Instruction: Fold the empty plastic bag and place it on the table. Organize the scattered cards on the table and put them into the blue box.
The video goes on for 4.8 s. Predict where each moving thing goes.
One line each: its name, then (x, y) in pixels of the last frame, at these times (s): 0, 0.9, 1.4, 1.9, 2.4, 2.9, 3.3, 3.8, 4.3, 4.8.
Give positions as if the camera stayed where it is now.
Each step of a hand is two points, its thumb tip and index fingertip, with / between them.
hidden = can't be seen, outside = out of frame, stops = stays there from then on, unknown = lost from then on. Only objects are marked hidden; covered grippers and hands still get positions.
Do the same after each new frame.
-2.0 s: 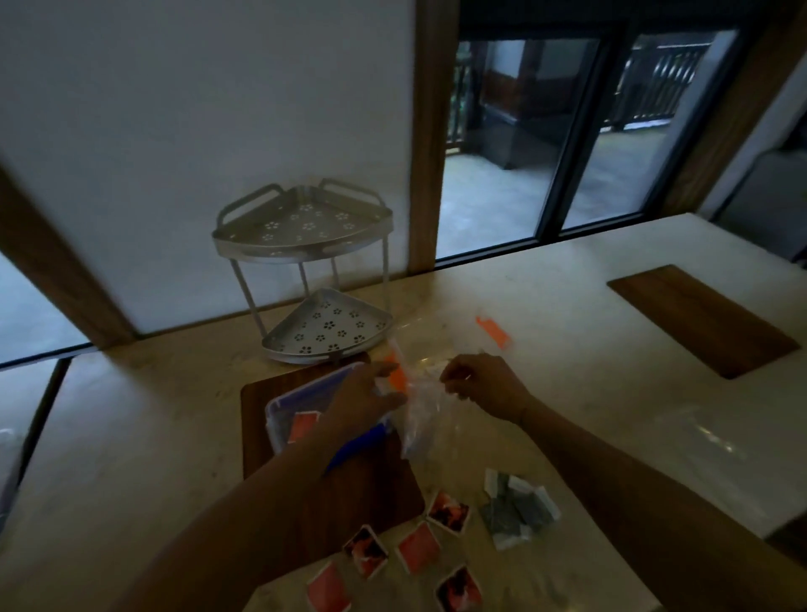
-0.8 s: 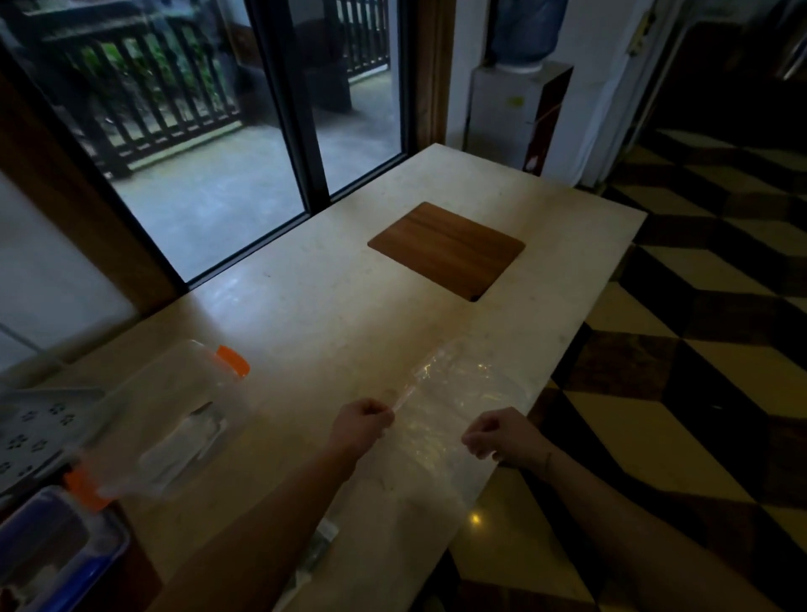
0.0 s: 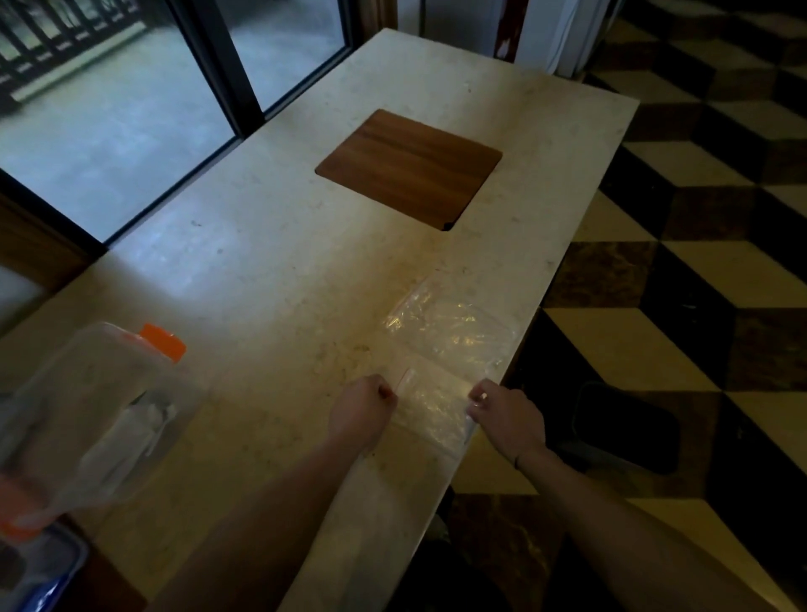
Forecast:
small clear plastic bag: (431, 404) (417, 435) stops
red and black picture card: outside outside outside outside outside outside outside outside outside (202, 603)
left hand: (391, 394)/(390, 397) (272, 429)/(232, 383) outside outside outside outside outside outside outside outside
right hand: (470, 400)/(472, 397) (319, 391)/(317, 339) (104, 577)/(71, 515) outside outside outside outside outside outside outside/(180, 602)

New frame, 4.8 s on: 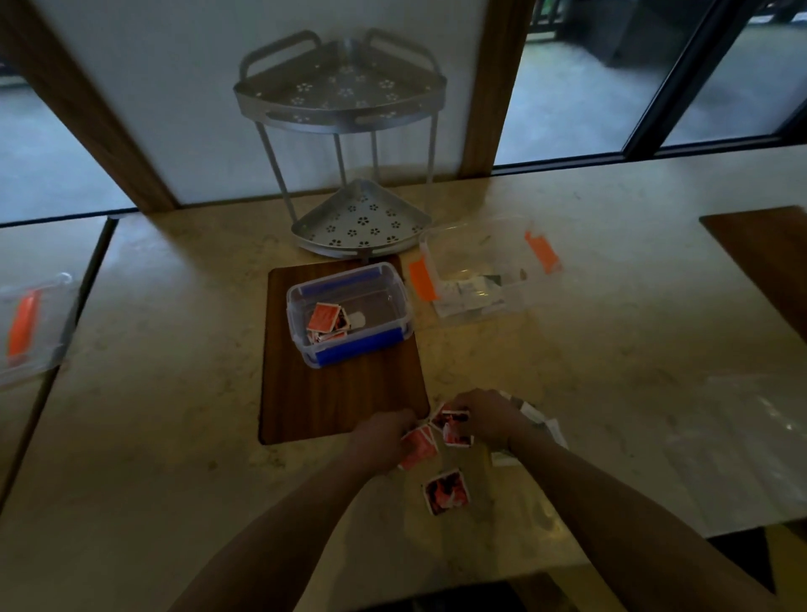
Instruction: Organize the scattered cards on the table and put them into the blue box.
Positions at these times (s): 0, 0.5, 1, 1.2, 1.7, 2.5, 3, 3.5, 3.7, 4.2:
red-backed card: (416, 447) (420, 451) (418, 454) (427, 462) (446, 495) (439, 490) (361, 413) (292, 368) (302, 347) (339, 300)
red and black picture card: (456, 427) (452, 429) (452, 429) (463, 428) (501, 489) (497, 493) (418, 408) (371, 349) (377, 329) (397, 274)
red-backed card: (425, 440) (426, 443) (426, 446) (436, 454) (455, 487) (448, 482) (373, 401) (304, 355) (313, 332) (344, 289)
red and black picture card: (448, 418) (444, 421) (446, 423) (457, 422) (494, 482) (491, 486) (415, 402) (368, 341) (372, 321) (392, 269)
red and black picture card: (445, 492) (445, 492) (445, 492) (445, 492) (502, 496) (499, 504) (421, 416) (377, 356) (382, 337) (400, 284)
left hand: (413, 438)/(416, 429) (411, 446)/(411, 428) (414, 453)/(416, 435) (421, 457)/(431, 434) (441, 492)/(449, 457) (434, 489)/(435, 464) (367, 412)/(367, 393) (303, 352)/(295, 345) (307, 335)/(304, 323) (340, 289)/(330, 281)
right hand: (451, 424)/(449, 412) (449, 413)/(450, 399) (444, 422)/(443, 407) (457, 422)/(457, 410) (499, 483)/(493, 467) (496, 487)/(492, 458) (420, 408)/(424, 390) (368, 346)/(371, 328) (378, 325)/(377, 304) (398, 270)/(395, 260)

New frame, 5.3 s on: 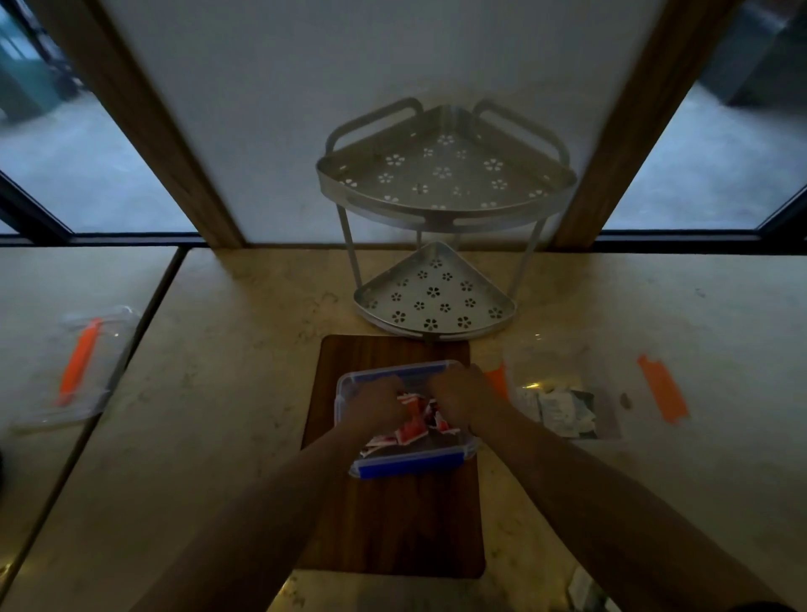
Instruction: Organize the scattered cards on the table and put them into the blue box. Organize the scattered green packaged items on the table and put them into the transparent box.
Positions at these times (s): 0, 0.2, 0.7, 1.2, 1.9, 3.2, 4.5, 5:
left hand: (403, 401)/(404, 385) (404, 400)/(405, 388) (400, 402)/(399, 385) (407, 413)/(401, 387) (410, 432)/(395, 367) (698, 581)/(662, 476) outside/(587, 562) outside/(591, 607)
right hand: (442, 401)/(433, 389) (438, 400)/(430, 389) (433, 401)/(433, 392) (435, 398)/(432, 385) (437, 439)/(457, 381) (789, 585)/(806, 500) outside/(654, 589) outside

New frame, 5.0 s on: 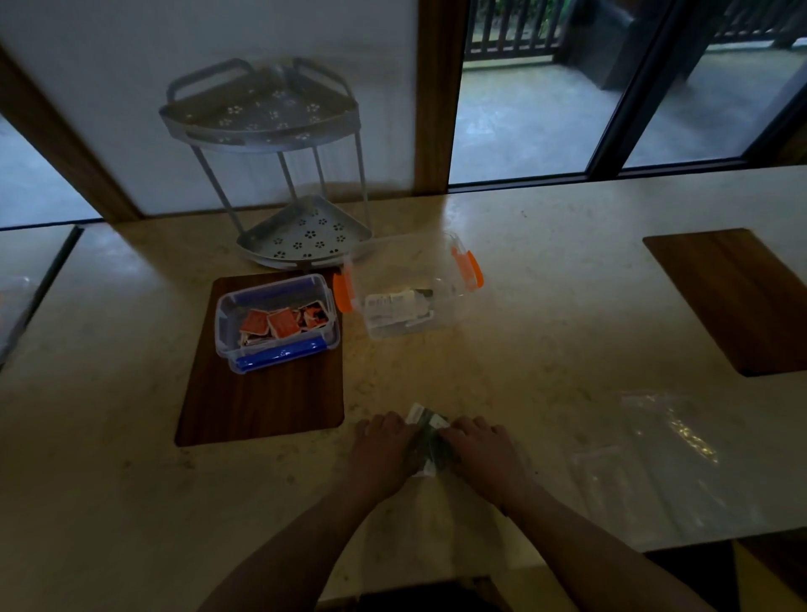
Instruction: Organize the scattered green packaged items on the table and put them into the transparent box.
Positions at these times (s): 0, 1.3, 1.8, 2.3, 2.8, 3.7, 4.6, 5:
green and white packets: (420, 454) (409, 460) (409, 462) (423, 428) (428, 433) (387, 403) (365, 263) (376, 254)
green and white packets: (436, 437) (429, 433) (433, 431) (467, 432) (473, 439) (446, 402) (441, 263) (428, 258)
left hand: (422, 456)/(417, 425) (410, 456)/(406, 433) (407, 455)/(398, 446) (421, 424)/(426, 414) (419, 418)/(425, 402) (385, 402)/(381, 393) (363, 262)/(360, 258) (372, 254)/(368, 256)
right hand: (449, 449)/(440, 427) (439, 435)/(424, 412) (450, 429)/(445, 414) (477, 432)/(473, 421) (485, 435)/(479, 426) (451, 397)/(452, 392) (443, 260)/(447, 256) (433, 256)/(433, 252)

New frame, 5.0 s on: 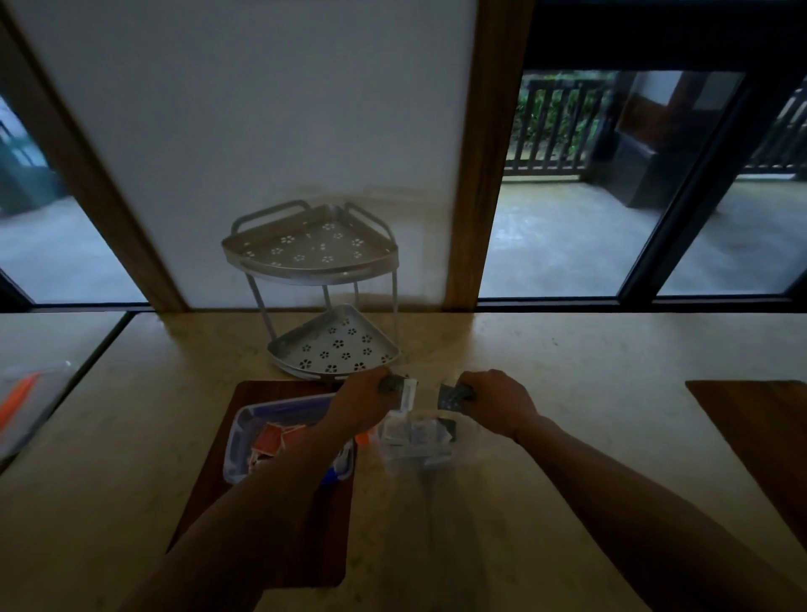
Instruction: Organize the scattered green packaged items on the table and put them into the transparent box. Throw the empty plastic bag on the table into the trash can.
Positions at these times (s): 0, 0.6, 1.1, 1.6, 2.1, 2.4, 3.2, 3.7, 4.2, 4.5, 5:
green and white packets: (400, 390) (419, 437) stops
green and white packets: (453, 397) (442, 438) stops
left hand: (396, 389)/(392, 390) (407, 424)/(404, 425) (415, 418)/(413, 405) (437, 410)/(431, 376) (497, 472)/(491, 399) (604, 556)/(602, 468) outside/(799, 606) outside/(696, 610) outside outside outside
right hand: (458, 397)/(459, 392) (447, 424)/(446, 419) (446, 416)/(442, 412) (451, 406)/(460, 361) (532, 479)/(557, 413) (662, 580)/(702, 512) outside outside outside outside outside

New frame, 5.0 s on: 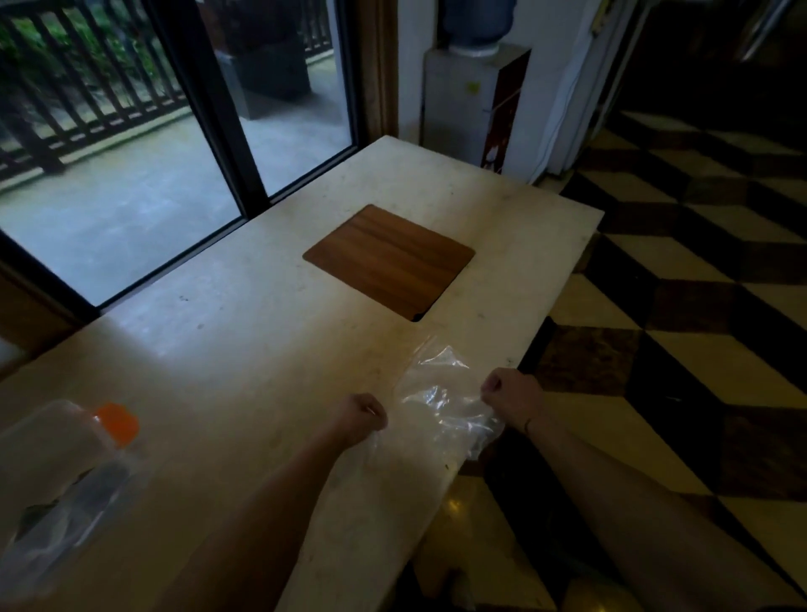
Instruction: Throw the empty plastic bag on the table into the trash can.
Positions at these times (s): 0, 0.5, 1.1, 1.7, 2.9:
small clear plastic bag: (410, 442) (516, 427) (631, 438) (615, 479) hidden
large clear plastic bag: (450, 394) (589, 410) (737, 471) (700, 528) hidden
left hand: (384, 426)/(387, 423) (505, 408)/(505, 406) (678, 427)/(677, 425) (673, 452)/(679, 458) (579, 520)/(577, 522)
right hand: (487, 387)/(489, 392) (654, 423)/(651, 431) outside outside (627, 550)/(625, 536)

